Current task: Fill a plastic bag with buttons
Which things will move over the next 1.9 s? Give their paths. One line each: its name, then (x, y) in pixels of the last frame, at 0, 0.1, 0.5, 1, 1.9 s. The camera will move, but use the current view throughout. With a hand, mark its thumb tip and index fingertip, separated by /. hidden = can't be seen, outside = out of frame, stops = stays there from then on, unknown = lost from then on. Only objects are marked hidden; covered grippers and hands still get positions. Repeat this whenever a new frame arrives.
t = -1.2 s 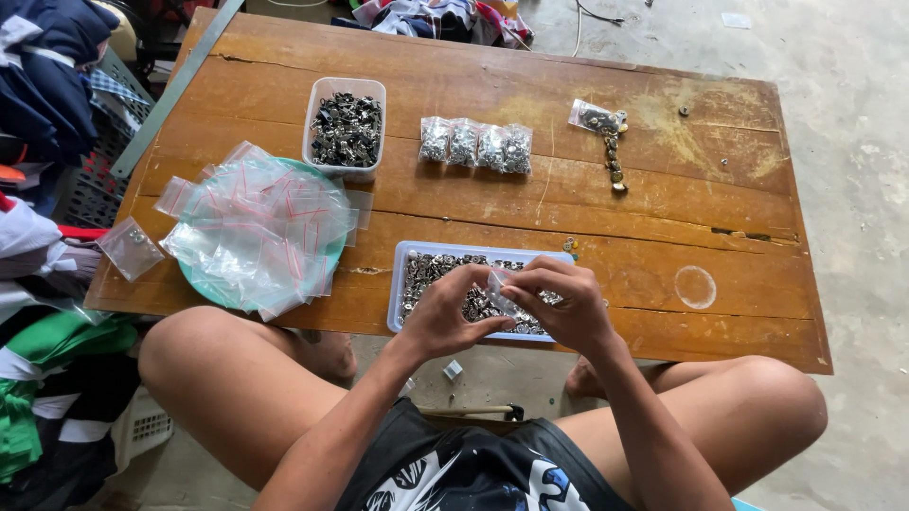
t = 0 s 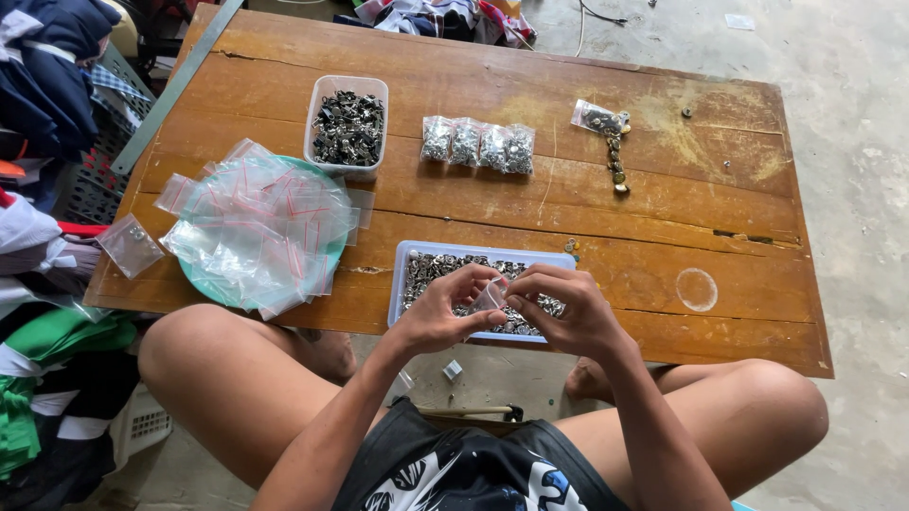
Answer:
small clear zip bag: (490, 295) (487, 296) (470, 267) (466, 263) (482, 280)
left hand: (505, 320)/(507, 280) (504, 314)/(507, 279) (482, 275)/(488, 260) (477, 272)/(478, 249) (498, 296)/(493, 263)
right hand: (509, 300)/(497, 297) (508, 298)/(497, 295) (522, 279)/(513, 269) (494, 305)/(485, 293) (518, 292)/(505, 284)

